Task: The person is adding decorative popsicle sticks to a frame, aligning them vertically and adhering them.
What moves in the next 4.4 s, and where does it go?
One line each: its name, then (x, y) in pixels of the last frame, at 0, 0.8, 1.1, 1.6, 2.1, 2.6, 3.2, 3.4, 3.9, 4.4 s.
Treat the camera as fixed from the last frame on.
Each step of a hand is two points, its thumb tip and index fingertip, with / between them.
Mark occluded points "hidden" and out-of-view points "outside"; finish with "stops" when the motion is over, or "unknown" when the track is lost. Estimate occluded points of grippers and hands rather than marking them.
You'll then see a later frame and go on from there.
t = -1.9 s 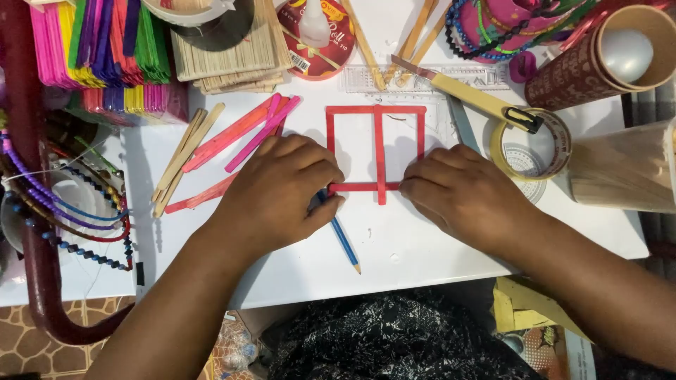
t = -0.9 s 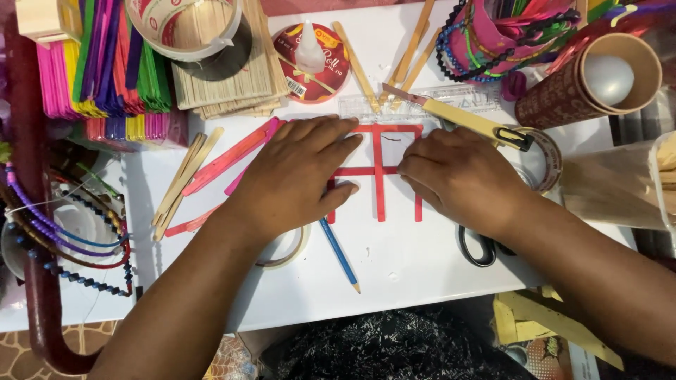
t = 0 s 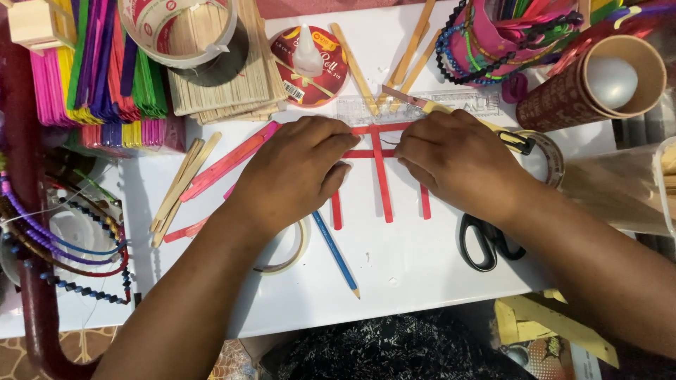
red popsicle stick: (372, 154) (370, 184) (380, 242) (373, 153) (371, 143) stops
left hand: (344, 164)/(353, 139) (352, 174)/(351, 149) (327, 164)/(352, 140) (312, 146)/(334, 125) (334, 161)/(337, 136) (334, 161)/(337, 137) (346, 177)/(340, 123) (345, 171)/(340, 131) (340, 157)/(340, 141) (334, 141)/(335, 147)
right hand: (402, 156)/(404, 157) (403, 186)/(401, 183) (410, 239)/(408, 236) (408, 160)/(395, 148) (407, 146)/(392, 143) (403, 140)/(391, 138) (406, 140)/(394, 138) (407, 142)/(392, 138) stops

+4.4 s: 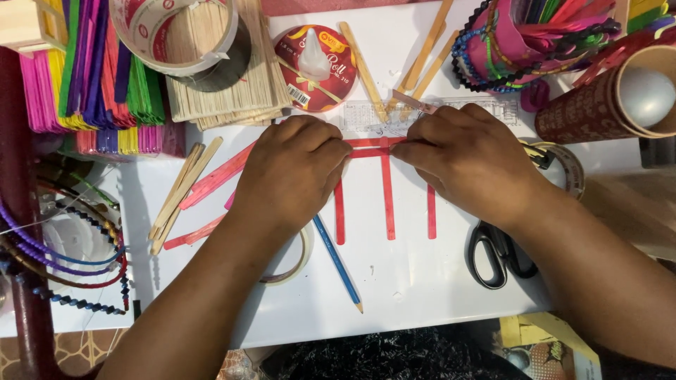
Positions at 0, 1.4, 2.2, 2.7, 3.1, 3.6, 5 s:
left hand: (339, 149)/(341, 155) (337, 145)/(338, 153) (337, 144)/(337, 151) (338, 144)/(338, 150) (331, 144)/(336, 152) (332, 143)/(335, 152) (318, 160)/(325, 166)
right hand: (412, 151)/(400, 151) (441, 145)/(441, 152) (438, 140)/(441, 151) (438, 140)/(438, 150) (435, 142)/(436, 148) (444, 144)/(424, 149) (442, 156)/(428, 154)

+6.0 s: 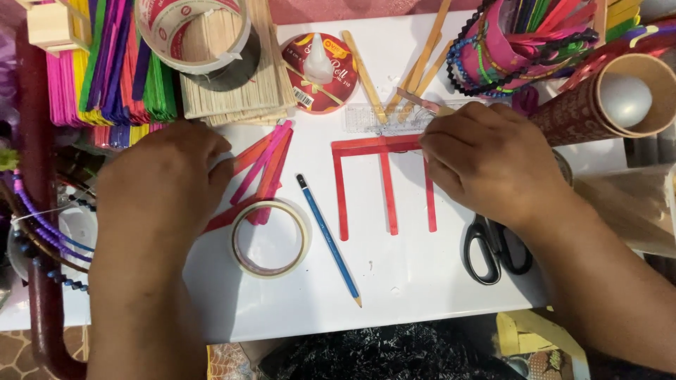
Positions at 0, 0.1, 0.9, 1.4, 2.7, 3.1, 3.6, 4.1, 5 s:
red popsicle stick: (243, 161) (243, 161) (246, 160) (240, 164) (390, 220) (408, 252) (401, 231) (391, 210) (383, 168)
left hand: (222, 159)/(213, 163) (227, 166)/(212, 184) (220, 167)/(214, 181) (219, 175)/(209, 178) (394, 227)/(390, 219) (358, 171)/(364, 152) (339, 165)/(360, 145) (334, 177)/(360, 152) (346, 179)/(357, 160)
right hand: (436, 140)/(436, 152) (435, 143)/(433, 148) (446, 137)/(444, 133) (451, 143)/(442, 135) (420, 222)/(418, 211) (438, 246)/(454, 245) (436, 234)/(449, 229) (425, 212)/(429, 208) (414, 174)/(418, 160)

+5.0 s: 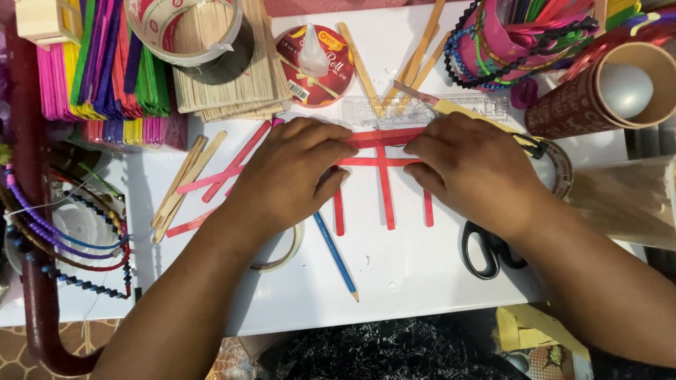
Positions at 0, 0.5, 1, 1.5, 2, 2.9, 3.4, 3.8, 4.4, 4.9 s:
red popsicle stick: (380, 161) (383, 154) (381, 147) (381, 145) (402, 133) (386, 168) (387, 169) (388, 170) (387, 237) (387, 213)
left hand: (344, 172)/(354, 153) (344, 168)/(353, 151) (331, 161)/(354, 143) (327, 158)/(353, 140) (328, 158)/(353, 130) (330, 156)/(357, 132) (328, 152)/(358, 132) (337, 152)/(353, 128) (328, 164)/(352, 139) (329, 164)/(353, 141)
right hand: (413, 167)/(416, 153) (425, 155)/(416, 127) (419, 138)/(413, 127) (421, 136)/(420, 133) (447, 136)/(447, 121) (433, 173)/(425, 160) (434, 173)/(427, 155) (434, 175)/(433, 159) (423, 228)/(436, 224) (426, 206)/(431, 202)

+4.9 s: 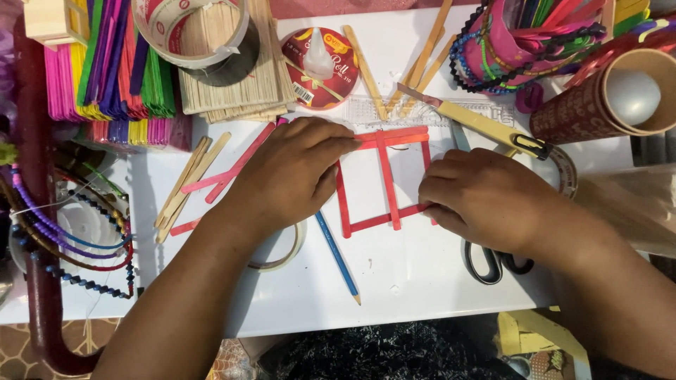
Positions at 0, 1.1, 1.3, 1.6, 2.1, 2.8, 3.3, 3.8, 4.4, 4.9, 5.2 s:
red popsicle stick: (391, 216) (381, 166) (381, 160) (383, 157) (384, 151) stops
left hand: (333, 167)/(358, 145) (330, 166)/(358, 138) (327, 166)/(359, 138) (337, 162)/(354, 151) (341, 161)/(354, 151) (332, 158)/(351, 150) (331, 148)/(341, 149) (333, 151)/(339, 150) (335, 149)/(345, 150) (326, 152)/(344, 147) (323, 150)/(342, 148)
right hand: (429, 210)/(435, 206) (418, 166)/(424, 163) (419, 160)/(424, 158) (419, 157)/(425, 156) (430, 151)/(428, 130) (426, 147)/(426, 143) (429, 147)/(424, 148) (428, 144)/(431, 150) (433, 143)/(419, 149) (436, 150)/(430, 153) (433, 145)/(429, 153)

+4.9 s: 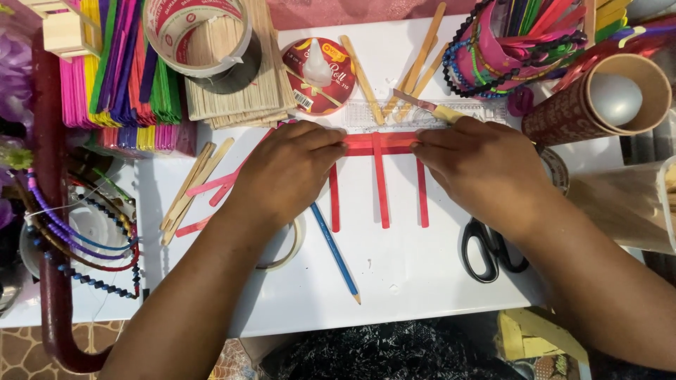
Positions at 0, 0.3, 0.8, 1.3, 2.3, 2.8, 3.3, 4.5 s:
red three-legged popsicle stick frame: (379, 169) (379, 169) (378, 169) (379, 169) (387, 181) (386, 170) (387, 150) (398, 151)
red popsicle stick: (378, 144) (378, 144) (375, 145) (378, 143) (383, 156) (384, 146) (389, 125) (397, 130)
red popsicle stick: (378, 151) (378, 151) (374, 152) (378, 152) (384, 165) (385, 156) (388, 135) (398, 140)
left hand: (325, 156)/(343, 151) (323, 154)/(341, 152) (325, 154)/(342, 153) (336, 154)/(342, 151) (338, 169)/(347, 118) (334, 153)/(338, 102) (329, 137)/(329, 105) (334, 145)/(326, 136)
right hand: (432, 152)/(426, 156) (429, 148)/(424, 155) (389, 177)/(386, 158) (427, 156)/(424, 134) (429, 148)/(418, 134) (433, 158)/(420, 128) (441, 144)/(432, 112) (465, 134)/(465, 123)

